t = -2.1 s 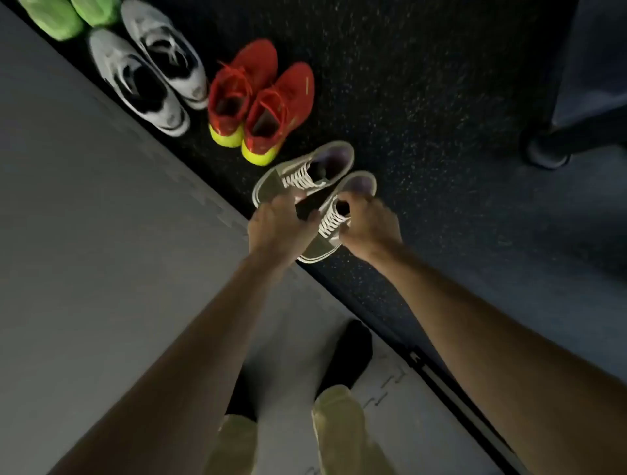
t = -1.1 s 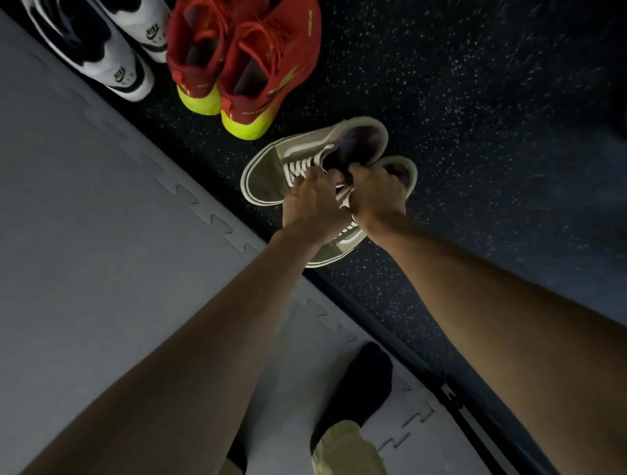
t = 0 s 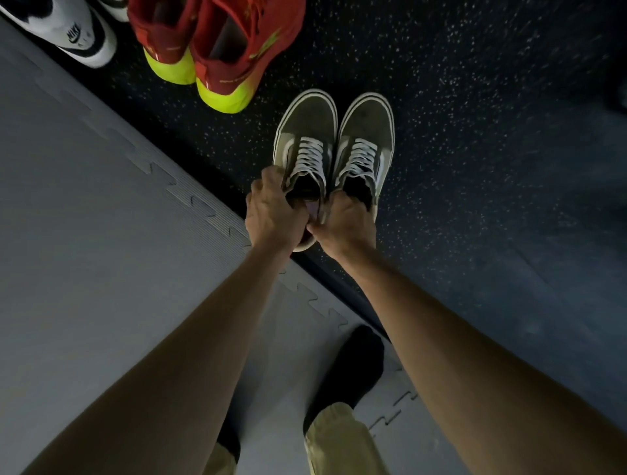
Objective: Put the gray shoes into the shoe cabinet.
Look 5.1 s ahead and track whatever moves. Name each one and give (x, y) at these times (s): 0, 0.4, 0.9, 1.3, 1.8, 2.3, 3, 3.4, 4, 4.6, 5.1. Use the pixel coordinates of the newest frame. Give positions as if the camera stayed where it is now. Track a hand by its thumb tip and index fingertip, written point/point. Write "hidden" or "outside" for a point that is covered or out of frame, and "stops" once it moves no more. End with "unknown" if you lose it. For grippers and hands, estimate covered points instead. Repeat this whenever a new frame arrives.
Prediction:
gray sneaker with white laces: (305, 166) (296, 179) outside hidden hidden hidden hidden hidden hidden outside outside
gray sneaker with white laces: (362, 162) (355, 171) hidden hidden hidden hidden hidden hidden hidden hidden outside
left hand: (304, 202)/(281, 171) (274, 205)/(266, 169) unknown

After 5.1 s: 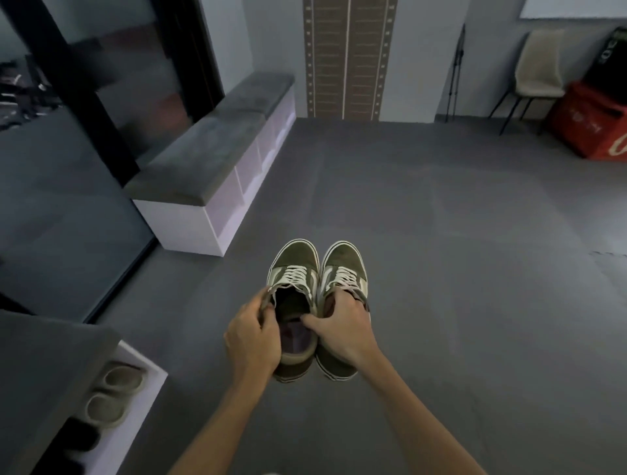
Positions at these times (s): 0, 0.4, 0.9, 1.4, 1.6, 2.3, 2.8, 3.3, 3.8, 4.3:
gray sneaker with white laces: (293, 307) (322, 181) (344, 117) (339, 84) (341, 76) (342, 59) (327, 55) (319, 59) (304, 98) (289, 112)
gray sneaker with white laces: (343, 305) (351, 173) (365, 109) (355, 75) (355, 68) (352, 51) (333, 48) (321, 54) (305, 93) (290, 108)
left hand: (268, 301)/(268, 284) (309, 169)/(309, 164) (337, 110)/(336, 106) (335, 75)/(332, 72) (337, 68)/(334, 66) (339, 55)/(336, 56) (324, 52)/(322, 54) (316, 60)/(314, 62) (304, 100)/(302, 101) (290, 112)/(288, 112)
right hand: (301, 312)/(325, 305) (330, 172)/(341, 170) (351, 110)/(360, 109) (347, 74)/(352, 72) (347, 65)/(352, 65) (348, 52)/(351, 51) (331, 49)/(333, 47) (321, 57)/(322, 55) (306, 95)/(306, 93) (290, 108)/(291, 107)

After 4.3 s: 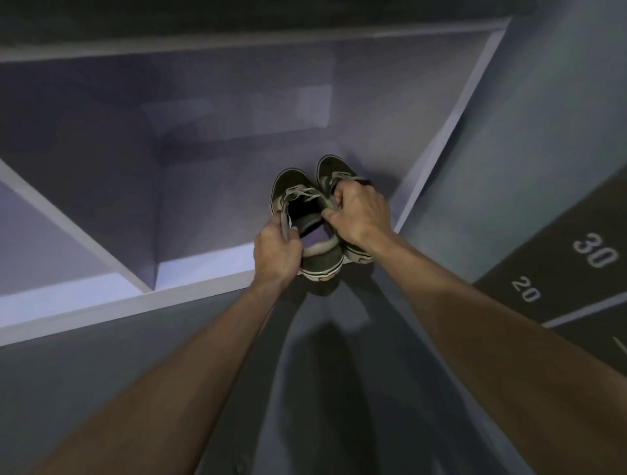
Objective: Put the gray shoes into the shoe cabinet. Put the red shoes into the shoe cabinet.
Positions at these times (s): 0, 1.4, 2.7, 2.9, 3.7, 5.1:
gray sneaker with white laces: (306, 222) outside hidden hidden hidden hidden

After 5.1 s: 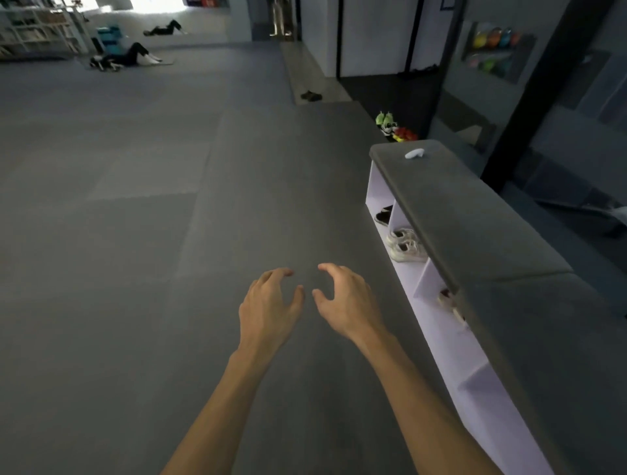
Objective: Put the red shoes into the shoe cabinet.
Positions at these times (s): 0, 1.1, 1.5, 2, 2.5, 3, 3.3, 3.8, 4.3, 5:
red shoe with yellow heel: (402, 132) (402, 132) (402, 132) (402, 132) (402, 132) (402, 132) (402, 132) (401, 132) (402, 135) (409, 93)
red shoe with yellow heel: (409, 136) (409, 136) (409, 136) (409, 136) (409, 136) (409, 136) (409, 136) (407, 137) (408, 140) (414, 99)
left hand: (301, 280)/(292, 264) (331, 87)/(329, 85) (335, 66)/(334, 65) (357, 54)/(357, 53) (377, 51)/(377, 51) (392, 68)/(394, 69) (395, 90)/(396, 90) (396, 129)/(398, 128) (396, 133)/(397, 132) (404, 87)/(407, 87)
right hand: (316, 285)/(320, 260) (337, 89)/(341, 85) (340, 70)/(343, 66) (360, 57)/(364, 55) (378, 54)/(383, 53) (393, 71)/(398, 71) (395, 92)/(400, 92) (396, 130)/(400, 129) (398, 132)/(400, 132) (403, 89)/(406, 88)

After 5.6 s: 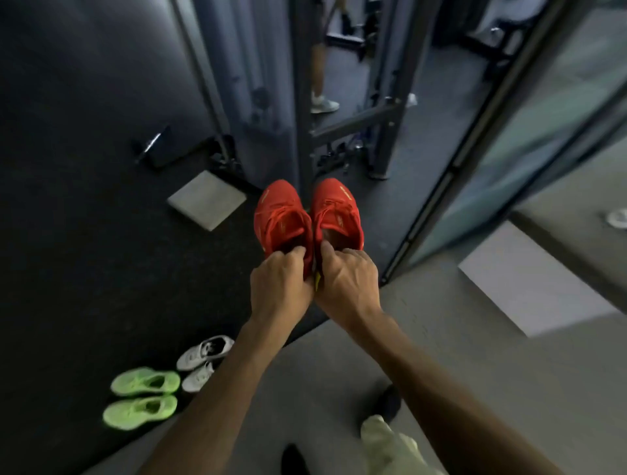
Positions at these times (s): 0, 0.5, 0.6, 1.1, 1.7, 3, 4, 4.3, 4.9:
red shoe with yellow heel: (283, 228) outside outside outside outside outside outside outside outside
red shoe with yellow heel: (337, 226) outside outside outside outside outside outside outside outside
left hand: (317, 270)/(312, 254) outside outside outside outside outside outside outside outside
right hand: (327, 280)/(329, 267) outside outside outside outside outside outside outside outside

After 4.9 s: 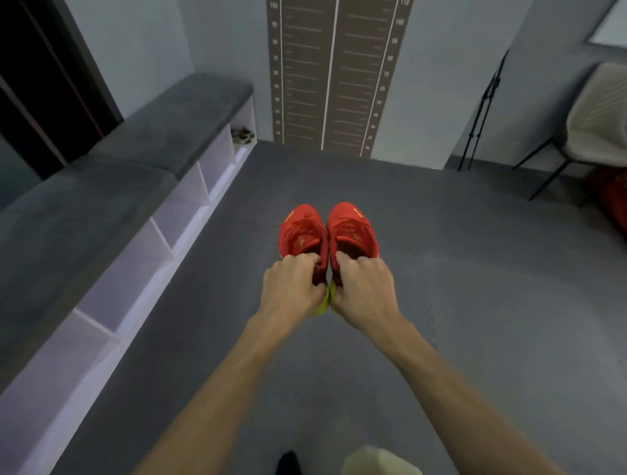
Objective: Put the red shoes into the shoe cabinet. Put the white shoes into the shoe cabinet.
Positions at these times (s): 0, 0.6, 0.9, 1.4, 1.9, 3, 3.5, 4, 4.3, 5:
red shoe with yellow heel: (303, 247) (290, 98) (280, 77) (275, 49) (271, 63) (233, 142) (231, 144) (232, 143) (237, 136) (237, 136)
red shoe with yellow heel: (353, 246) (315, 86) (298, 66) (290, 39) (280, 48) (240, 133) (237, 136) (239, 135) (242, 129) (242, 129)
left hand: (320, 285)/(321, 268) (301, 121)/(299, 115) (290, 93)/(289, 90) (284, 65)/(283, 65) (281, 72)/(278, 73) (238, 144)/(236, 145) (237, 147)/(233, 147) (239, 146)/(234, 145) (243, 145)/(238, 142) (267, 87)/(261, 88)
right hand: (346, 293)/(346, 282) (315, 126)/(313, 118) (302, 96)/(300, 90) (292, 67)/(290, 64) (286, 68)/(284, 70) (241, 143)/(238, 142) (238, 146)/(235, 144) (239, 145)/(236, 143) (244, 145)/(238, 141) (267, 89)/(257, 87)

